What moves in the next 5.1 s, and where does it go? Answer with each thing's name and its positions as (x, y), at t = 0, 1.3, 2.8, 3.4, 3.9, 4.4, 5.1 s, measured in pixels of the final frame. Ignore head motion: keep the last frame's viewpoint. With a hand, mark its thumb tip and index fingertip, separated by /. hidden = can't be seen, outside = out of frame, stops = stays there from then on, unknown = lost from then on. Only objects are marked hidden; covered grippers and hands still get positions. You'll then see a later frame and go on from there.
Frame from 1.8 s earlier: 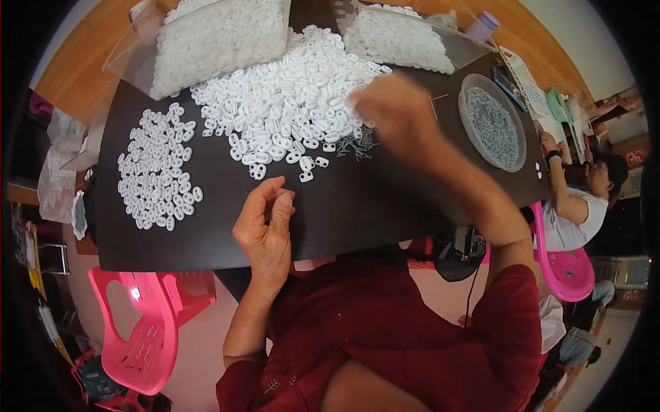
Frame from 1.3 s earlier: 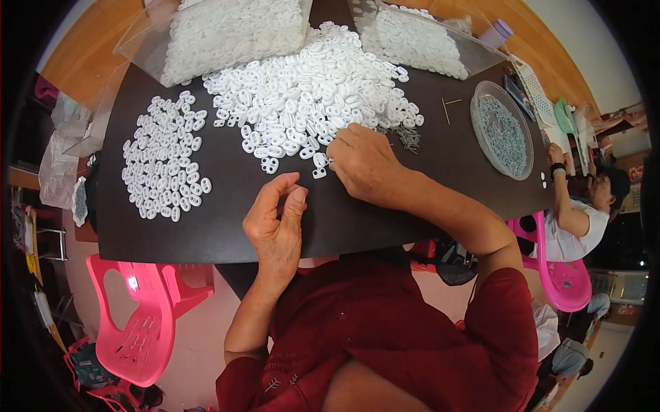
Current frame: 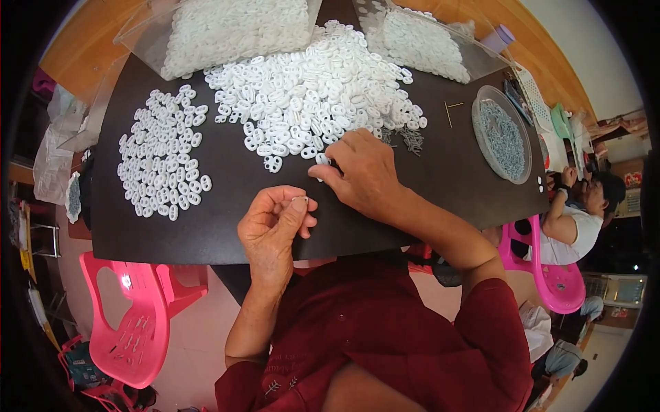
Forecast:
white two-hole cord lock insert: (305, 200) (293, 187) hidden (297, 192) stops
white oval cord lock shell: (322, 159) (310, 179) stops
left hand: (299, 198)/(301, 192) (300, 191)/(296, 174) unknown
right hand: (322, 168)/(333, 160) (319, 182)/(315, 170) (364, 154)/(366, 154) (363, 172)/(361, 165) (355, 158)/(357, 154) (357, 151)/(361, 148) (371, 183)/(366, 182)

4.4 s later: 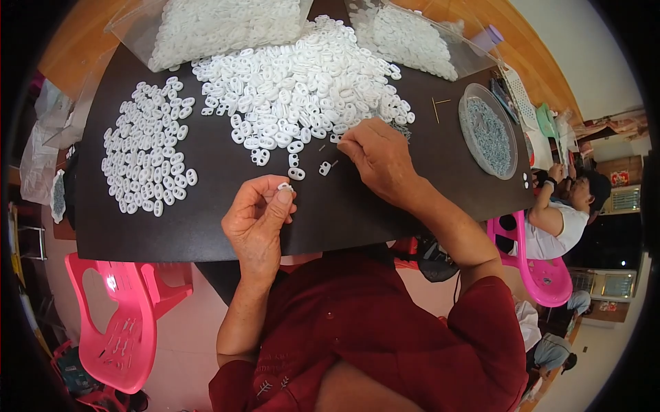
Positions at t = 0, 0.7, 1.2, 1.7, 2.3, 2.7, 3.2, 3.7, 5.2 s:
white two-hole cord lock insert: (285, 187) (284, 187) (287, 190) (289, 193) (282, 190) (279, 189) (285, 195) (271, 191) (269, 186)
white oval cord lock shell: (297, 173) (297, 173) (297, 173) (297, 173) (297, 173) (297, 173) (297, 173) (297, 173) (294, 189)
small metal spring: hidden hidden (297, 190) (297, 193) (290, 192) (287, 191) (291, 196) (279, 187) (277, 180)
left hand: (286, 188)/(285, 181) (286, 187)/(284, 182) (287, 191)/(289, 185) (292, 192)/(292, 187) (282, 191)/(283, 184) (280, 191)/(281, 184) (287, 197)/(288, 190) (271, 194)/(271, 186) (265, 186)/(267, 179)
right hand: (345, 144)/(349, 141) (359, 177)/(355, 175) (310, 187)/(305, 176) (305, 189)/(302, 179) (297, 185)/(297, 176) (296, 190)/(293, 183) (297, 193)/(296, 189) (320, 164)/(315, 153) (301, 191)/(296, 183)

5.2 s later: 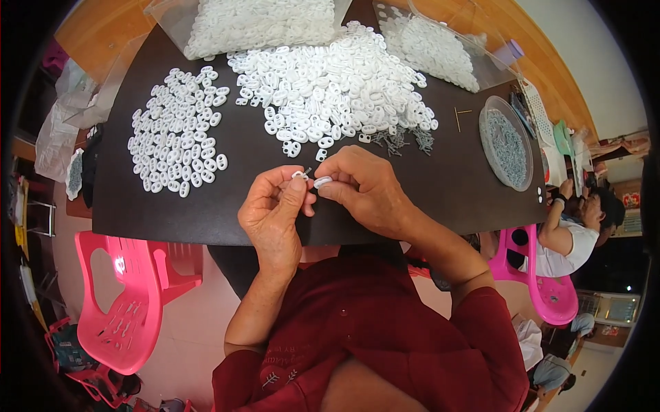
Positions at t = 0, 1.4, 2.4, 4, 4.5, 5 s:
white two-hole cord lock insert: (299, 176) (309, 179) (309, 179) (311, 179) stops
white oval cord lock shell: (323, 182) (339, 172) (322, 167) (315, 173) stops
left hand: (296, 176)/(298, 170) (307, 178)/(309, 174) (310, 180)/(308, 169) (313, 180)/(311, 163) (310, 177)/(309, 163) (305, 172)/(307, 160)
right hand: (328, 185)/(325, 176) (342, 169)/(334, 164) (331, 165)/(324, 157) (326, 172)/(319, 166) (325, 175)/(317, 167) (320, 181)/(315, 159)

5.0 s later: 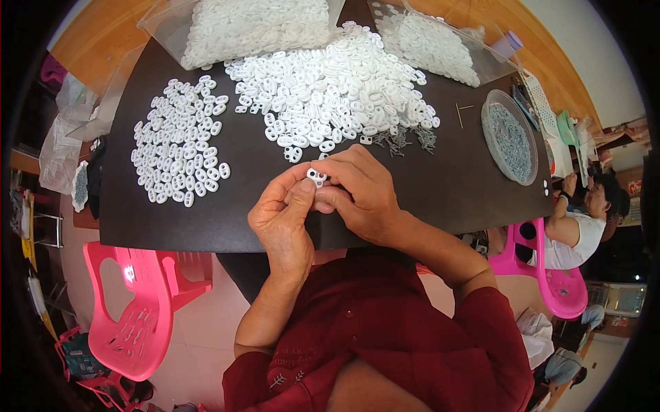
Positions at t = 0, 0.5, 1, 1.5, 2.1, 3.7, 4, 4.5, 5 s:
white two-hole cord lock insert: (318, 182) (318, 191) (316, 194) (313, 196) (314, 197) hidden hidden hidden hidden
white oval cord lock shell: (317, 175) (318, 183) (315, 186) (312, 189) (313, 194) hidden hidden hidden hidden
white two-hole cord lock insert: hidden hidden hidden hidden (357, 166) (357, 166) (355, 169) (350, 193) (329, 183)
left hand: (307, 177)/(308, 165) (309, 184)/(309, 172) (306, 192)/(306, 172) (300, 192)/(303, 179) (299, 200)/(307, 185) (309, 178)/(307, 166) (316, 180)/(315, 170) (338, 194)/(339, 180) (324, 189)/(324, 179)
right hand: (323, 186)/(316, 164) (325, 195)/(326, 176) (318, 200)/(319, 175) (317, 201)/(317, 177) (317, 203)/(318, 183) (399, 107)/(393, 102) (354, 173)/(354, 163) (350, 187)/(347, 193) (355, 145)/(349, 143)

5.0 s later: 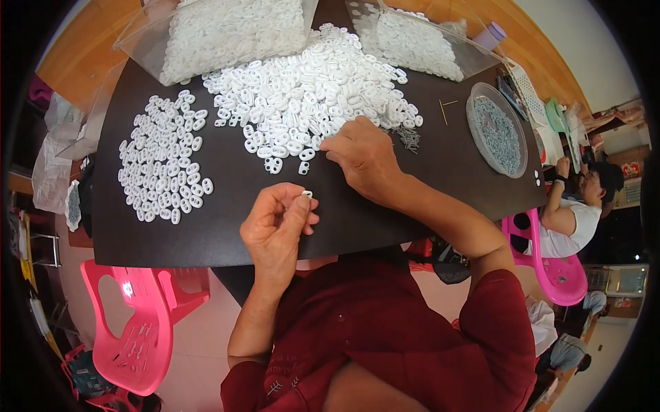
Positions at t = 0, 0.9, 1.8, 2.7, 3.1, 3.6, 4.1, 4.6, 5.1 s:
white two-hole cord lock insert: (307, 195) (291, 189) (290, 194) (284, 192) (280, 195) (269, 196) (269, 196) (272, 195) (280, 194)
small metal spring: hidden (303, 188) (301, 194) (295, 193) (295, 191) (283, 191) (284, 191) (286, 190) (293, 187)
white oval cord lock shell: (306, 154) (306, 154) (306, 154) (306, 154) (306, 154) (306, 154) (306, 154) (309, 158) (301, 171)
left hand: (305, 199)/(305, 189) (293, 188)/(295, 182) (296, 192)/(296, 186) (289, 192)/(290, 182) (286, 194)/(285, 182) (271, 194)/(274, 183) (273, 193)/(274, 183) (275, 193)/(276, 182) (283, 193)/(282, 180)
right hand: (336, 151)/(330, 149) (314, 190)/(318, 180) (305, 194)/(304, 180) (300, 189)/(305, 183) (308, 180)/(307, 175) (321, 158)/(308, 152) (324, 153)/(314, 150) (319, 154)/(317, 150) (306, 165)/(298, 165)

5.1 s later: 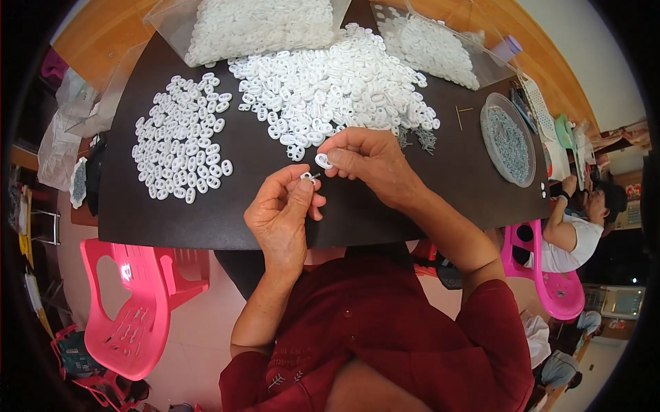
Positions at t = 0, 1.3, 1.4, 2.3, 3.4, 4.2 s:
white two-hole cord lock insert: (306, 177) (310, 178) (311, 177) (324, 181) (354, 185) (347, 184)
white oval cord lock shell: (324, 161) (314, 170) (315, 170) (324, 173) (354, 178) (348, 178)
left hand: (306, 179)/(305, 167) (306, 176)/(307, 171) (308, 175)/(307, 166) (315, 179)/(314, 163) (341, 183)/(339, 165) (332, 180)/(334, 170)
right hand: (330, 154)/(321, 154) (326, 169)/(321, 162) (327, 170)/(321, 162) (330, 188)/(325, 163) (354, 191)/(361, 164) (349, 186)/(355, 165)

